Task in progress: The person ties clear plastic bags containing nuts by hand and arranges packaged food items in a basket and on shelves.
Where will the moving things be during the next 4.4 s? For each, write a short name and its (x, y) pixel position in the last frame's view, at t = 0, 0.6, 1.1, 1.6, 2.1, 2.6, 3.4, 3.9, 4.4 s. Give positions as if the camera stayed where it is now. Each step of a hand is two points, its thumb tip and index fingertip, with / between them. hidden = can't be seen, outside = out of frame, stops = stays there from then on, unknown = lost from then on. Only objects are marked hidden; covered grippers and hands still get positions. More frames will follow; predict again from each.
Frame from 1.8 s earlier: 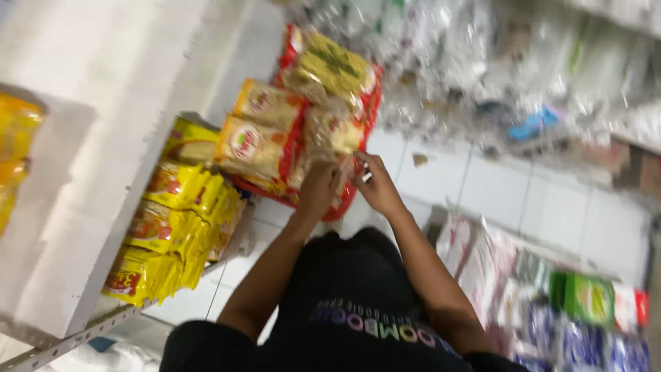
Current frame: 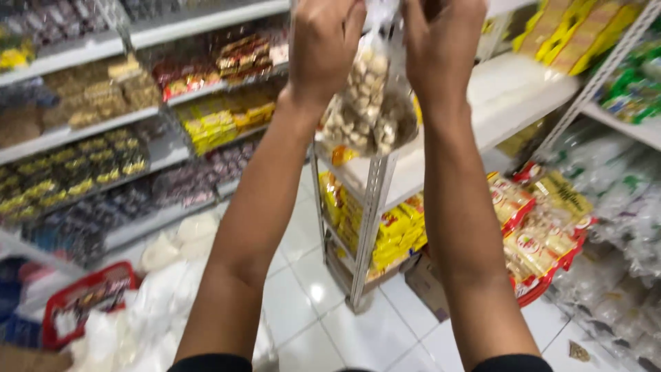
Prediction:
clear plastic bag of nuts: (364, 88) (377, 95) (359, 129) stops
clear plastic bag of nuts: hidden hidden (547, 218) (547, 218) (537, 223) (562, 220) (473, 309) (336, 190) (290, 58)
left hand: (356, 7)/(359, 1) (370, 42)/(381, 40) (452, 259)/(457, 257) (517, 297)/(516, 295) (518, 230)/(516, 214) (549, 241)/(549, 239) (496, 310)/(477, 301) (367, 177)/(361, 174) unknown
right hand: outside/(421, 1) (395, 50)/(403, 37) (468, 246)/(463, 249) (552, 329)/(544, 325) (575, 280)/(568, 278) (572, 252)/(562, 252) (489, 297)/(482, 297) (384, 157)/(383, 150) outside

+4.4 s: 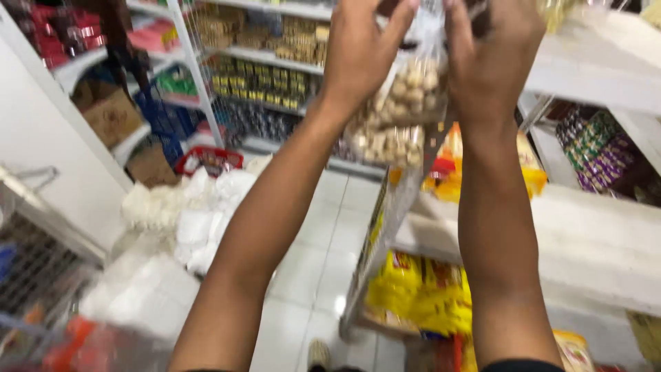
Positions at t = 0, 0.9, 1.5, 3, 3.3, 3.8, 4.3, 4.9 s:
clear plastic bag of nuts: (413, 88) (412, 124) (371, 79) stops
clear plastic bag of nuts: outside outside outside outside outside outside (400, 330) (404, 169)
right hand: (450, 2)/(458, 14) (436, 120)/(444, 106) outside outside outside outside (439, 320)/(432, 307) (450, 115)/(465, 91)

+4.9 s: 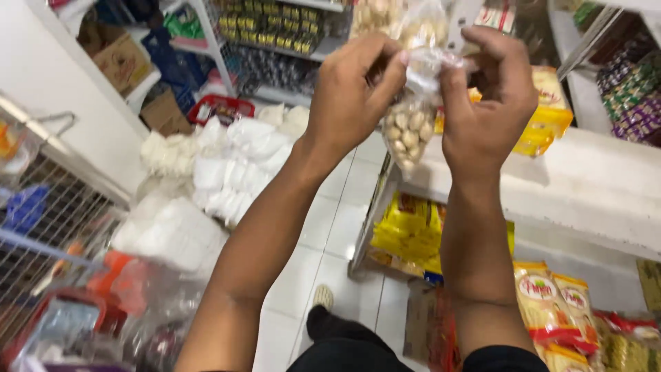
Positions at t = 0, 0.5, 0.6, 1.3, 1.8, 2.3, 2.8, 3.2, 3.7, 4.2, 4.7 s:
clear plastic bag of nuts: (410, 124) (416, 21) (421, 19) (431, 72) (403, 54) stops
clear plastic bag of nuts: outside outside outside outside outside outside outside (619, 369) outside outside (400, 315)
left hand: (406, 55)/(393, 61) outside outside (405, 41)/(414, 18) (369, 334)/(372, 334) outside outside outside outside outside (392, 300)/(390, 268)
right hand: (450, 63)/(469, 33) outside outside (430, 62)/(454, 29) outside outside outside outside outside outside (400, 288)/(397, 266)

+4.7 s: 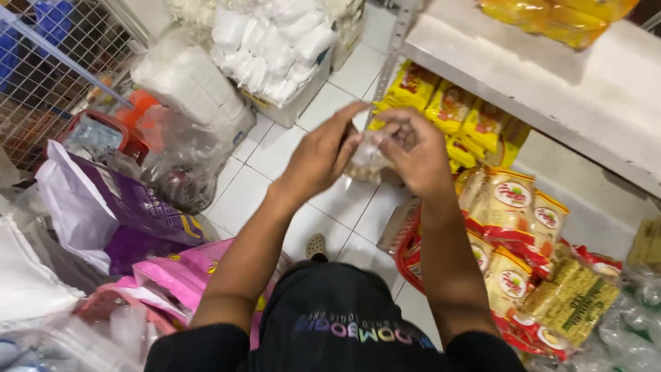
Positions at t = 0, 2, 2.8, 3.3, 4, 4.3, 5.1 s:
clear plastic bag of nuts: (367, 158) outside hidden hidden hidden hidden hidden
Panen noodle packet: (508, 205) (508, 205) (508, 205) (508, 205) (508, 205) (487, 191) (436, 20)
left hand: (363, 139)/(367, 104) outside (374, 173)/(381, 173) (423, 287)/(424, 290) (454, 214)/(453, 198) (463, 215)/(456, 196) (400, 59)/(397, 40)
right hand: (377, 141)/(380, 120) outside (374, 192)/(382, 191) (406, 313)/(409, 308) (502, 248)/(512, 246) (492, 215)/(497, 209) (434, 64)/(447, 48)

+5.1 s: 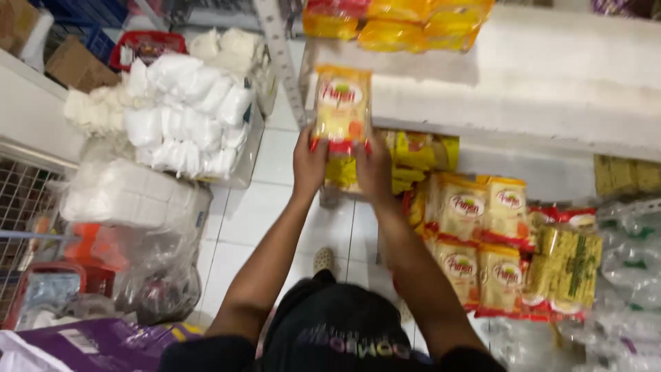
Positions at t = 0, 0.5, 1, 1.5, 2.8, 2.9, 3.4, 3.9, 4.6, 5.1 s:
Panen noodle packet: (341, 107) (315, 87) (327, 85) stops
Panen noodle packet: (462, 210) (462, 210) (462, 210) (467, 219) (389, 74) (386, 91) stops
Panen noodle packet: hidden hidden hidden hidden (462, 204) (462, 204) (462, 204) (465, 217) (471, 164) (436, 97)
left hand: (324, 144)/(315, 127) (332, 159)/(325, 126) (345, 157)/(333, 136) (444, 240)/(434, 227) (382, 159)/(369, 144) (390, 176)/(383, 164) (435, 251)/(425, 229) (448, 242)/(438, 238) (438, 202)/(435, 190) (406, 169)/(411, 176)
right hand: (356, 143)/(361, 123) (331, 110)/(338, 103) (357, 153)/(361, 140) (467, 248)/(470, 238) (395, 122)/(407, 104) (408, 141)/(418, 126) (499, 263)/(499, 258) (466, 261)/(470, 251) (473, 205)/(491, 173) (438, 129)/(456, 115)

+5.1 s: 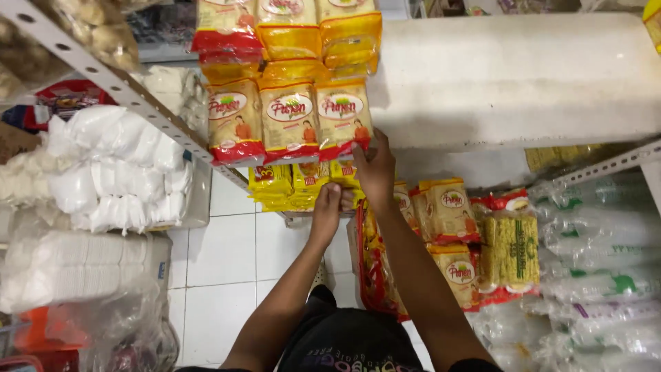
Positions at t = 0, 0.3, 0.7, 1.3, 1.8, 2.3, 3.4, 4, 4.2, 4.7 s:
Panen noodle packet: (411, 279) (411, 279) (411, 279) (414, 291) (356, 210) (276, 111) (297, 138) stops
Panen noodle packet: (456, 277) (456, 277) (456, 277) (456, 277) (456, 277) (456, 277) (456, 277) (460, 268) (439, 238) (362, 119)
left hand: (337, 186)/(345, 190) (366, 222)/(368, 220) (385, 270)/(376, 267) (410, 292)/(391, 278) (342, 238)/(315, 209) (270, 156)/(258, 140) (418, 281)/(418, 269) (445, 282)/(430, 258) (421, 250)/(405, 231) (350, 175)/(321, 154)
right hand: (355, 146)/(372, 128) (356, 152)/(377, 132) (426, 259)/(424, 254) (420, 291)/(424, 267) (371, 226)/(377, 190) (296, 134)/(304, 107) (455, 275)/(468, 259) (470, 274)/(476, 253) (456, 259)/(465, 231) (367, 153)/(386, 125)

